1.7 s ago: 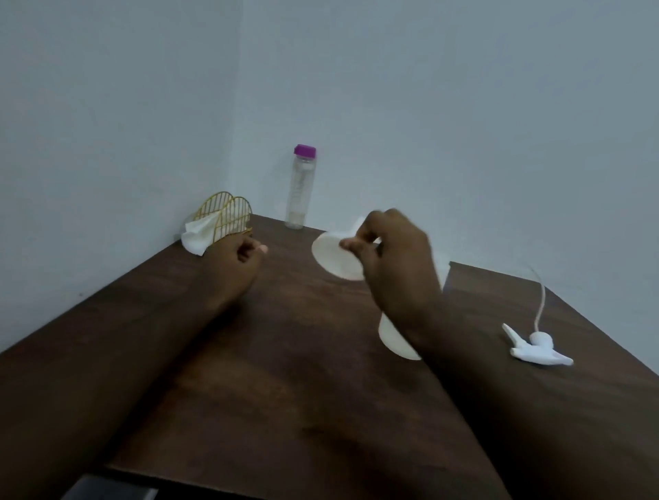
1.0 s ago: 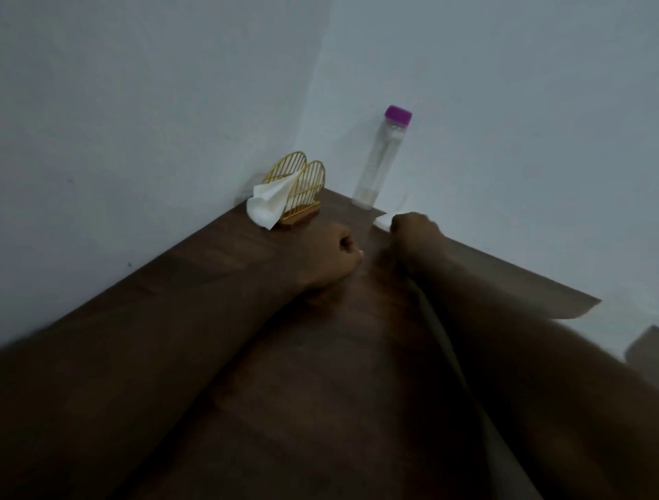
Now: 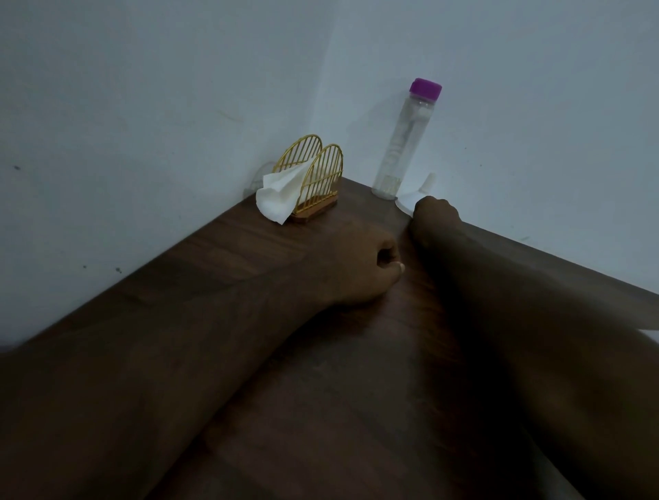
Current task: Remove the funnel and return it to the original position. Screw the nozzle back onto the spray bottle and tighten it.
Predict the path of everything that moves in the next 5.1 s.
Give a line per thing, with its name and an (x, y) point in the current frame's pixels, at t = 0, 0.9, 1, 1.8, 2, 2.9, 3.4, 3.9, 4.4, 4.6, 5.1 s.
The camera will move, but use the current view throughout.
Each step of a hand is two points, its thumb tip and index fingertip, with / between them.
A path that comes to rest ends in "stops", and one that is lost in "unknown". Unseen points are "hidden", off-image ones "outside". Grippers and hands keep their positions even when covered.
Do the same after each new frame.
translucent white spray bottle: (652, 335) (652, 335) (652, 335) outside outside hidden hidden hidden hidden hidden hidden
left hand: (408, 262)/(401, 263) (403, 257)/(402, 257) (409, 258)/(414, 246) outside/(629, 303) outside/(624, 309) outside outside outside outside outside outside
right hand: (423, 222)/(423, 220) (430, 227)/(430, 223) (432, 244)/(432, 242) outside outside outside outside unknown

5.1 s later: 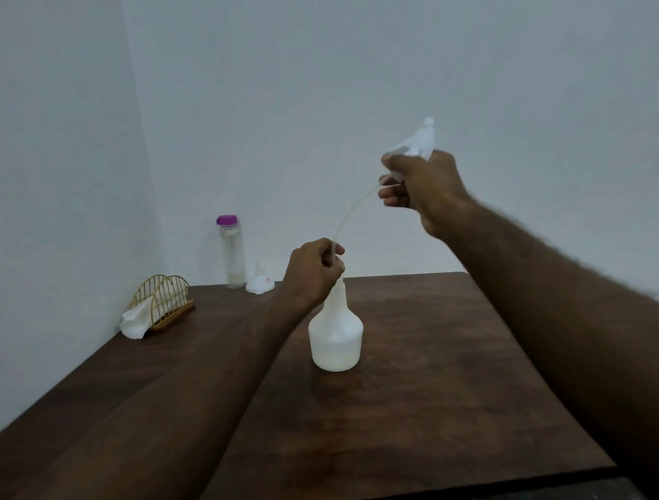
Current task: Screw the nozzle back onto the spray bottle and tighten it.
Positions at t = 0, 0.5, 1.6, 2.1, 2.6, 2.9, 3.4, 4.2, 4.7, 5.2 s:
white trigger spray nozzle with tube: (416, 146) (423, 162) (411, 178) (373, 188) (342, 222) (333, 247) (326, 254) (336, 259) stops
left hand: (337, 260)/(342, 255) (312, 244)/(317, 243) (328, 265)/(332, 266) (328, 262)/(329, 263) (343, 285)/(332, 264) (341, 294)/(325, 273) (336, 297)/(319, 278) (338, 278)/(337, 279) (320, 281)/(328, 275) (325, 278)/(326, 276)
right hand: (385, 163)/(387, 168) (399, 151)/(402, 168) (393, 179)/(394, 188) (357, 197)/(362, 201) (331, 236)/(337, 235) (324, 263)/(332, 266) (321, 278)/(330, 273) (344, 291)/(350, 277) (359, 276)/(346, 282) (359, 279)/(347, 287)

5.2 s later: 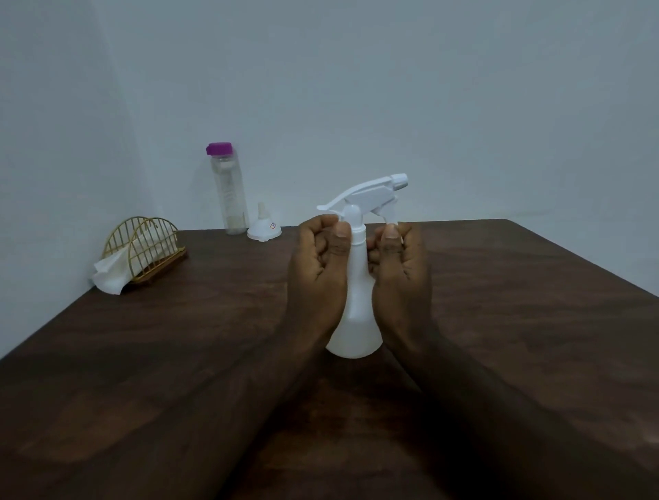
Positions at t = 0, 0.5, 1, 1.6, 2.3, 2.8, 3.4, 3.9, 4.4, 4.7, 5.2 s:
translucent white spray bottle: (356, 311) (358, 315) (356, 312) (356, 312) (358, 314) (356, 314) (357, 314) (356, 311) (345, 311) (345, 311) (339, 317)
white trigger spray nozzle with tube: (366, 197) (368, 198) (367, 198) (366, 200) (364, 201) (365, 200) (366, 200) (363, 199) (367, 199) (367, 199) (352, 200)
left hand: (346, 225)/(346, 222) (360, 228)/(348, 226) (333, 225)/(354, 237) (335, 223)/(356, 232) (349, 228)/(352, 229) (342, 225)/(354, 229) (354, 230)/(363, 229) (328, 229)/(351, 232) (305, 223)/(336, 253) (330, 223)/(345, 230) (360, 232)/(341, 223)
right hand: (393, 227)/(375, 238) (393, 228)/(377, 241) (393, 228)/(377, 241) (392, 228)/(376, 241) (390, 229)/(375, 236) (391, 229)/(376, 238) (394, 230)/(377, 236) (390, 226)/(378, 224) (399, 227)/(378, 256) (358, 260)/(367, 268) (324, 269)/(340, 237)

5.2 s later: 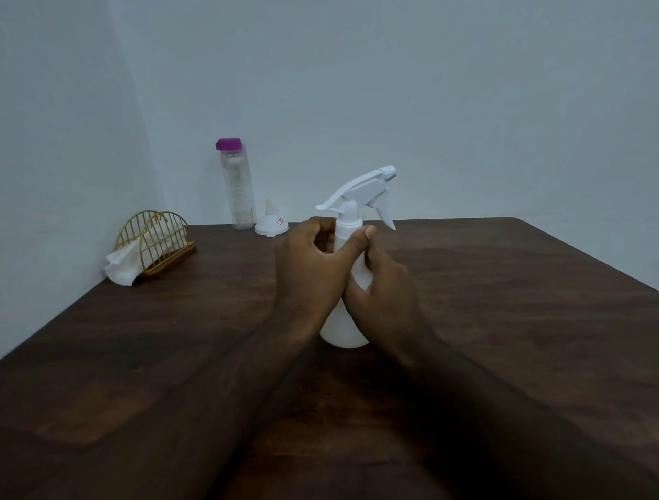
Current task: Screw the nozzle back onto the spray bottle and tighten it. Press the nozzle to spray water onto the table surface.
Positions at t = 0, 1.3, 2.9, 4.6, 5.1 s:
translucent white spray bottle: (346, 309) (350, 298) (337, 306) (327, 406) outside
white trigger spray nozzle with tube: (360, 193) (357, 192) (355, 195) (309, 226) (270, 402)
left hand: (368, 225)/(349, 217) (357, 220)/(354, 221) (359, 227)/(354, 229) (363, 270)/(364, 264) (342, 437)/(365, 399)
right hand: (332, 262)/(348, 231) (382, 230)/(379, 219) (327, 265)/(327, 248) unknown

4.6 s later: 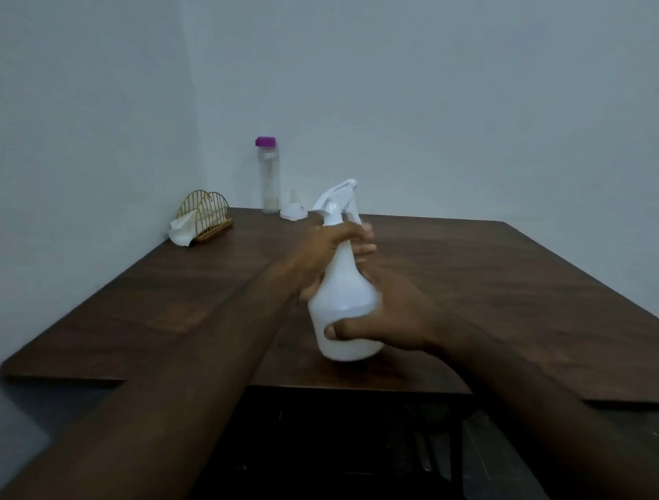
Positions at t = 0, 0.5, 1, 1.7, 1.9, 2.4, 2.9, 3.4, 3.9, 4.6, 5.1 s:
translucent white spray bottle: (343, 300) (329, 397) outside outside outside outside outside outside outside outside outside
white trigger spray nozzle with tube: (338, 200) (325, 261) (347, 351) (361, 378) (353, 379) (337, 380) (358, 383) (360, 391) (343, 391) (308, 395) (308, 390)
left hand: (369, 231)/(370, 229) (351, 310)/(365, 293) (379, 415)/(373, 360) (388, 395)/(376, 353) (392, 389)/(377, 368) (370, 390)/(343, 358) (384, 394)/(366, 375) (395, 399)/(385, 366) (373, 393)/(367, 370) (356, 395)/(341, 388) (341, 389)/(319, 397)

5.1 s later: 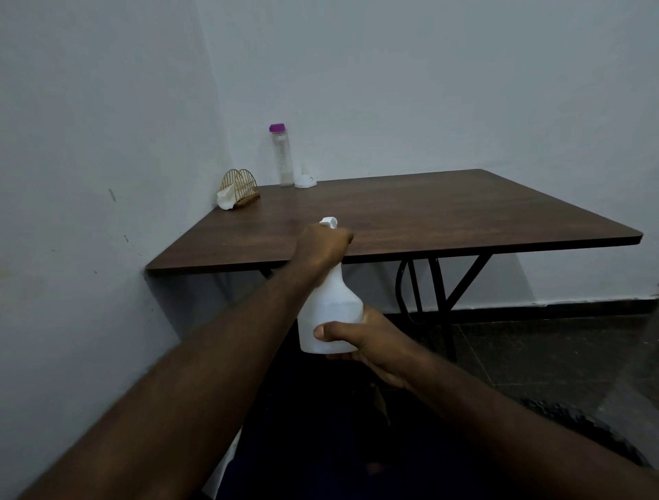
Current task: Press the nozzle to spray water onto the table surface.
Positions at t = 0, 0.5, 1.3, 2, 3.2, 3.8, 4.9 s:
translucent white spray bottle: (331, 305) (348, 296) (357, 299) (359, 300) (363, 301) (363, 305) (363, 310)
white trigger spray nozzle with tube: (328, 223) (359, 210) (377, 214) (373, 213) (378, 216) (378, 218) (386, 222)
left hand: (347, 237)/(336, 236) (378, 225)/(376, 225) (401, 220)/(397, 224) (398, 193)/(397, 217) (397, 188)/(402, 220) (395, 190)/(403, 237) (404, 198)/(407, 228)
right hand: (316, 333)/(314, 312) (324, 325)/(335, 298) (330, 325)/(357, 297) (330, 326)/(359, 296) (334, 328)/(363, 296) (331, 330)/(360, 301) (329, 334)/(366, 304)

